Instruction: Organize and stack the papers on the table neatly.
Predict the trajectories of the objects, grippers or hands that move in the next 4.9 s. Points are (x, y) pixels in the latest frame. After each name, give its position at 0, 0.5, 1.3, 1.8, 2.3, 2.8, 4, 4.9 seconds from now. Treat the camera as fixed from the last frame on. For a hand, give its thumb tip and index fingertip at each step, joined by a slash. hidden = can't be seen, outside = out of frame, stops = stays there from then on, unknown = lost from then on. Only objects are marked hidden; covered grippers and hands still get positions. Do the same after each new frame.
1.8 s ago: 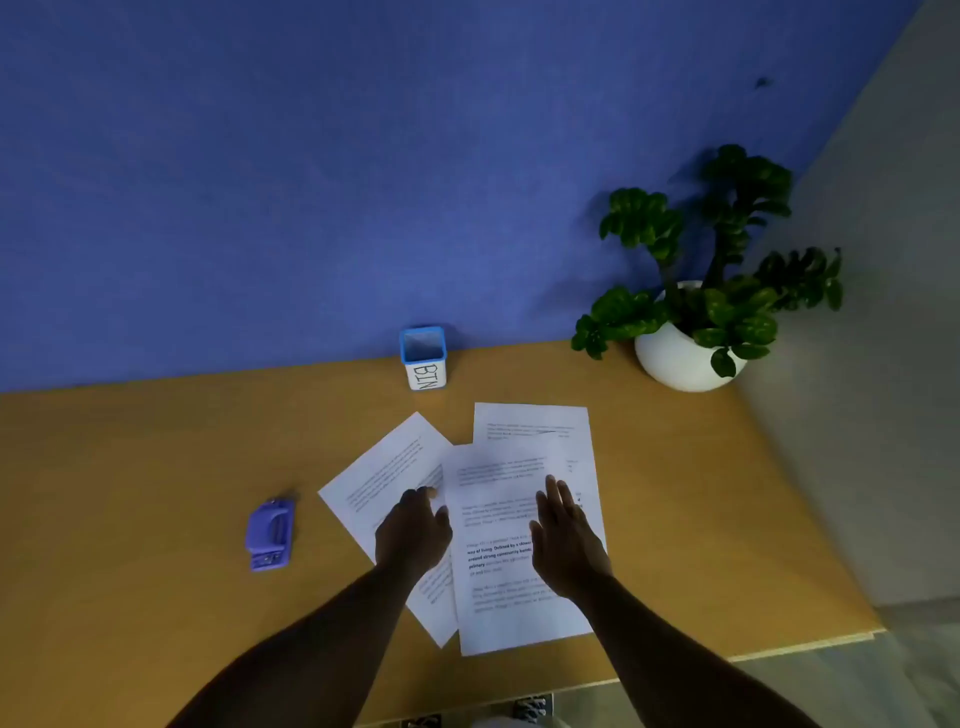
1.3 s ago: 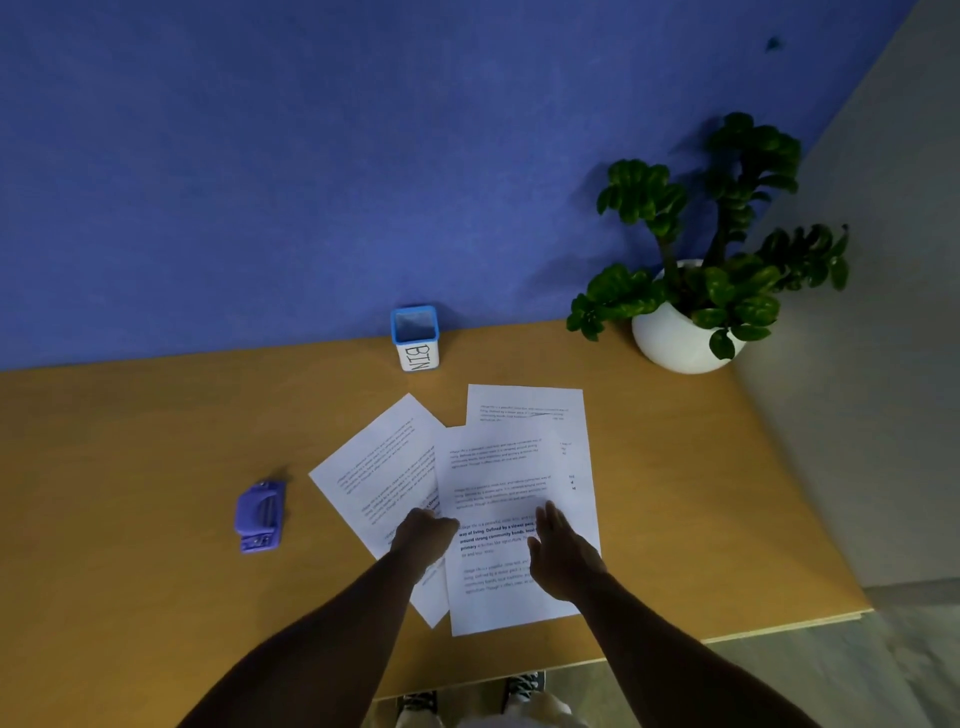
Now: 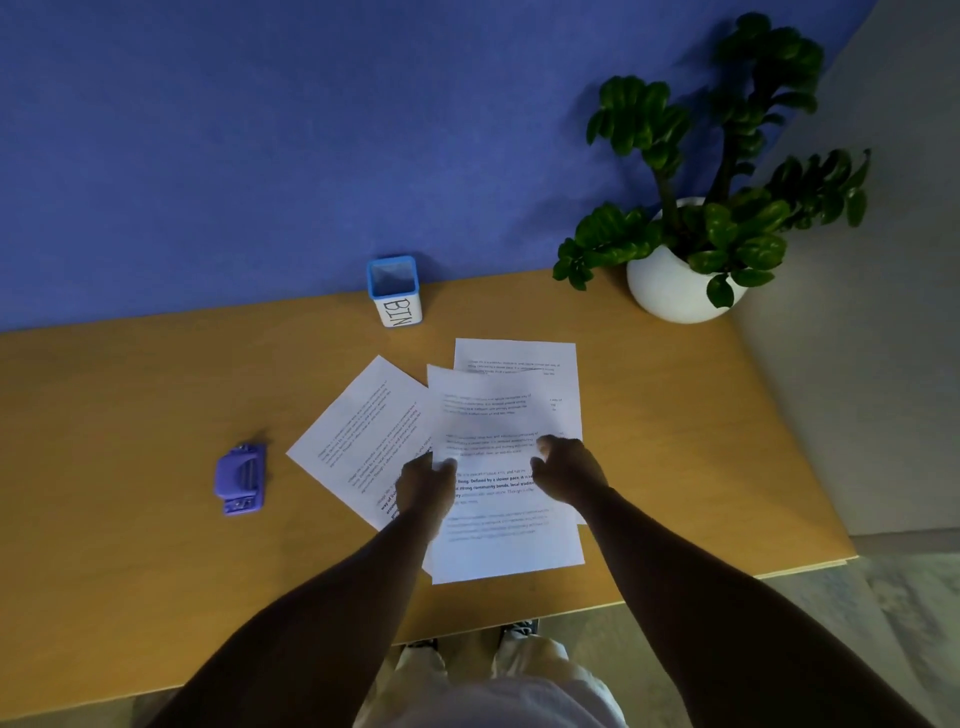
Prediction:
printed white paper sheet: (499, 473) (490, 464) (514, 450) (504, 445) (435, 436) (386, 453) (403, 482) (406, 483)
printed white paper sheet: (386, 453) (386, 453) (388, 455) (394, 459) (338, 461) (283, 428) hidden hidden
printed white paper sheet: (546, 371) (546, 371) (546, 371) (546, 371) (546, 371) (546, 371) (525, 431) (523, 431)
left hand: (452, 461)/(451, 464) (439, 465)/(442, 458) (403, 461)/(330, 512) (399, 469)/(370, 478) (335, 463)/(340, 460) (312, 461)/(334, 448) (356, 481)/(351, 473) (359, 483)/(353, 472)
right hand: (535, 461)/(537, 444) (532, 439)/(557, 439) (581, 441)/(565, 436) (564, 433)/(552, 425) (493, 416)/(491, 412) (450, 424)/(447, 417) (548, 459)/(579, 442) (541, 466)/(606, 452)

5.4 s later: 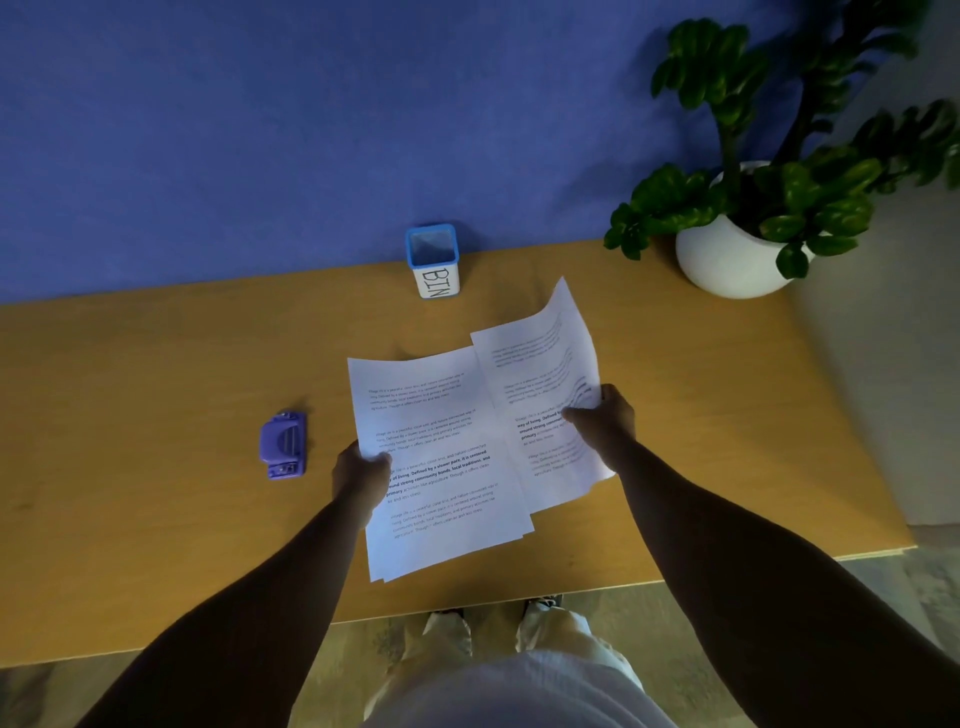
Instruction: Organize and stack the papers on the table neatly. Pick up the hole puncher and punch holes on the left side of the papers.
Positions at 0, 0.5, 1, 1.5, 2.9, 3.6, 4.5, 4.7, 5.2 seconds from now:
printed white paper sheet: (439, 459) (436, 461) (384, 471) hidden hidden hidden hidden hidden hidden
printed white paper sheet: (543, 402) (507, 373) (448, 461) (441, 473) (467, 388) (469, 380) (486, 303) (477, 310) (458, 366)
left hand: (384, 455)/(383, 445) (376, 456)/(378, 447) (378, 457)/(387, 453) (412, 456)/(410, 445) (448, 388)/(437, 362) (442, 388)/(435, 366) (422, 357)/(417, 341) (411, 357)/(405, 340) (391, 369)/(382, 355)
right hand: (565, 412)/(585, 400) (515, 368)/(518, 355) (491, 444)/(510, 423) (478, 463)/(497, 437) (517, 388)/(524, 366) (520, 382)/(527, 364) (515, 354)/(518, 325) (520, 359)/(530, 324) (567, 366)/(575, 349)

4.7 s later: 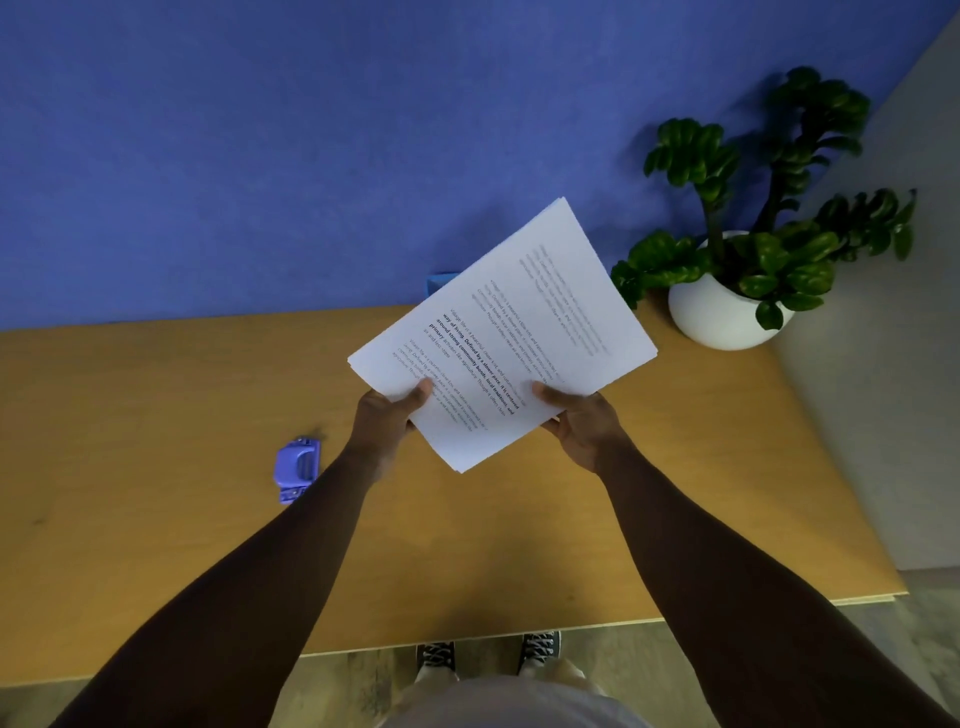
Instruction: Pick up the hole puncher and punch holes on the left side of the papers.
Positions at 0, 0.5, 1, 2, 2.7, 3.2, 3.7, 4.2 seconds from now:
printed white paper sheet: (502, 336) (483, 384) (495, 394) (495, 413) (490, 392) (511, 359) (490, 344) (476, 342)
left hand: (429, 387)/(424, 372) (409, 397)/(403, 384) (427, 410)/(421, 395) (430, 435)/(414, 419) (410, 381)/(401, 377) (400, 376)/(391, 375) (449, 364)/(442, 354) (437, 354)/(438, 359)
right hand: (529, 391)/(538, 361) (571, 401)/(578, 386) (561, 428)/(571, 410) (562, 432)/(574, 415) (569, 393)/(569, 384) (577, 387)/(578, 376) (551, 393)/(557, 375) (548, 410)/(563, 389)

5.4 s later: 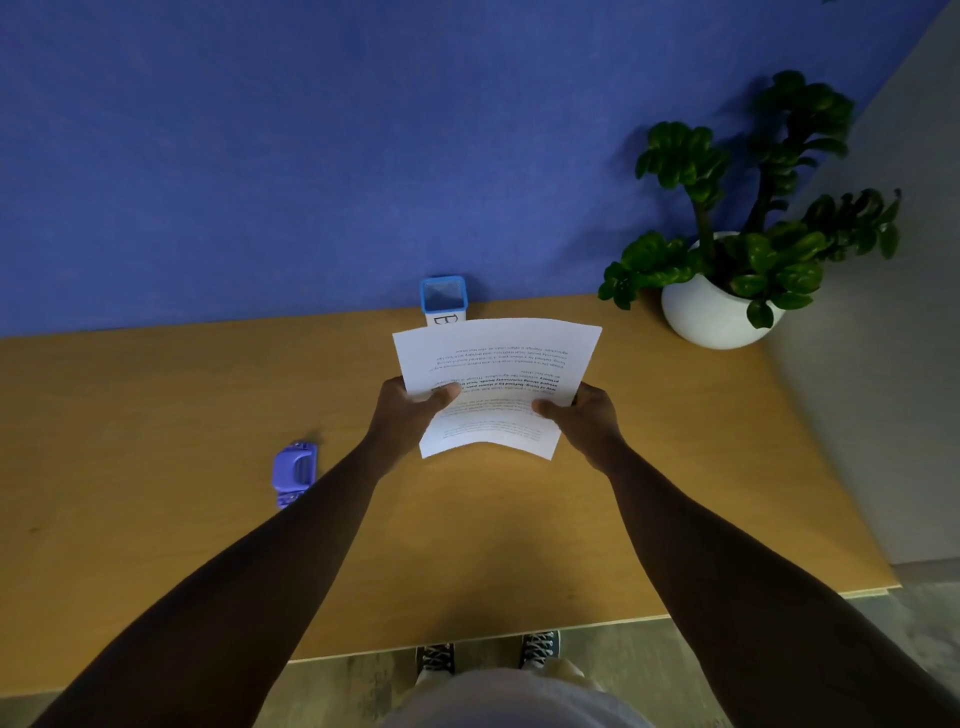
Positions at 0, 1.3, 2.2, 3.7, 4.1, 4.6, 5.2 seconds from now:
printed white paper sheet: (494, 384) (527, 340) (498, 338) (502, 407) (504, 407) (514, 387) (496, 349)
left hand: (457, 388)/(454, 367) (424, 378)/(418, 363) (436, 378)/(427, 358) (436, 436)/(427, 416) (432, 403)/(429, 393) (412, 386)/(410, 373) (426, 355)/(418, 347)
right hand: (536, 405)/(540, 387) (557, 373)/(557, 354) (549, 380)/(561, 354) (573, 434)/(581, 414) (580, 406)/(582, 396) (590, 407)/(593, 397) (560, 399)/(566, 380)

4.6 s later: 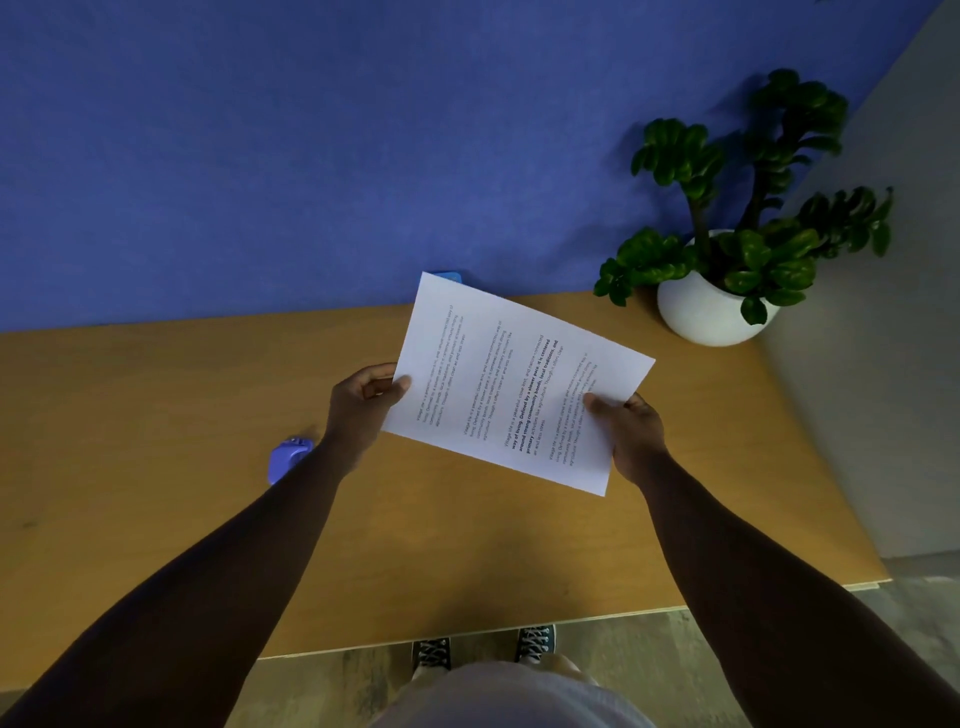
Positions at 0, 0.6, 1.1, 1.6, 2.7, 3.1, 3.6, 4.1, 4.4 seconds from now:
printed white paper sheet: (510, 383) (492, 345) (471, 347) (471, 391) (473, 442) (454, 450) stops
purple hole puncher: (288, 461) (288, 461) (288, 461) (288, 461) (288, 461) (292, 465) (288, 466) (306, 454) (345, 450)
left hand: (409, 382)/(406, 368) (422, 350)/(415, 342) (435, 357)/(426, 345) (438, 373)/(433, 365) (370, 413)/(368, 402) (294, 440)/(274, 441) (282, 452)/(267, 480) (298, 446)/(294, 470) (343, 440)/(332, 460)
right hand: (586, 402)/(588, 393) (555, 394)/(562, 376) (546, 405)/(557, 385) (540, 404)/(540, 396) (528, 436)/(522, 424) (511, 447)/(502, 437) stops

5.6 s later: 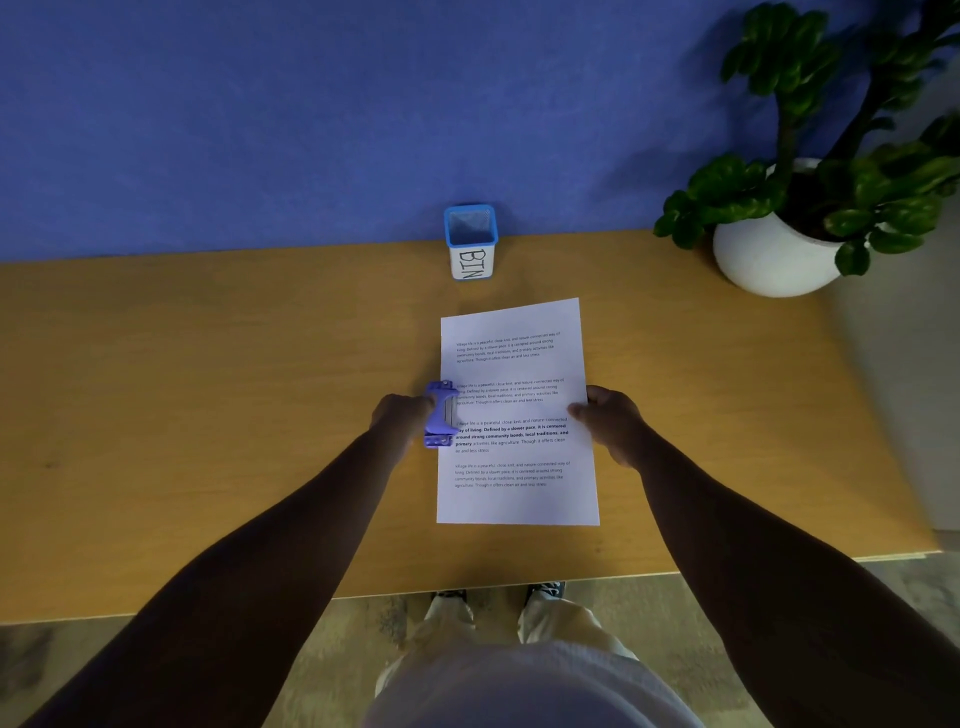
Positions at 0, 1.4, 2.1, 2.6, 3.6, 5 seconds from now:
left hand: (433, 398)/(424, 412) (431, 408)/(432, 419) (450, 412)/(437, 421) (453, 417)/(432, 409) (450, 417)/(424, 407) (425, 445)/(429, 452)
right hand: (572, 408)/(562, 397) (595, 413)/(576, 418) (523, 425)/(537, 389) (519, 436)/(536, 389) (517, 434)/(535, 391) (553, 433)/(571, 411)

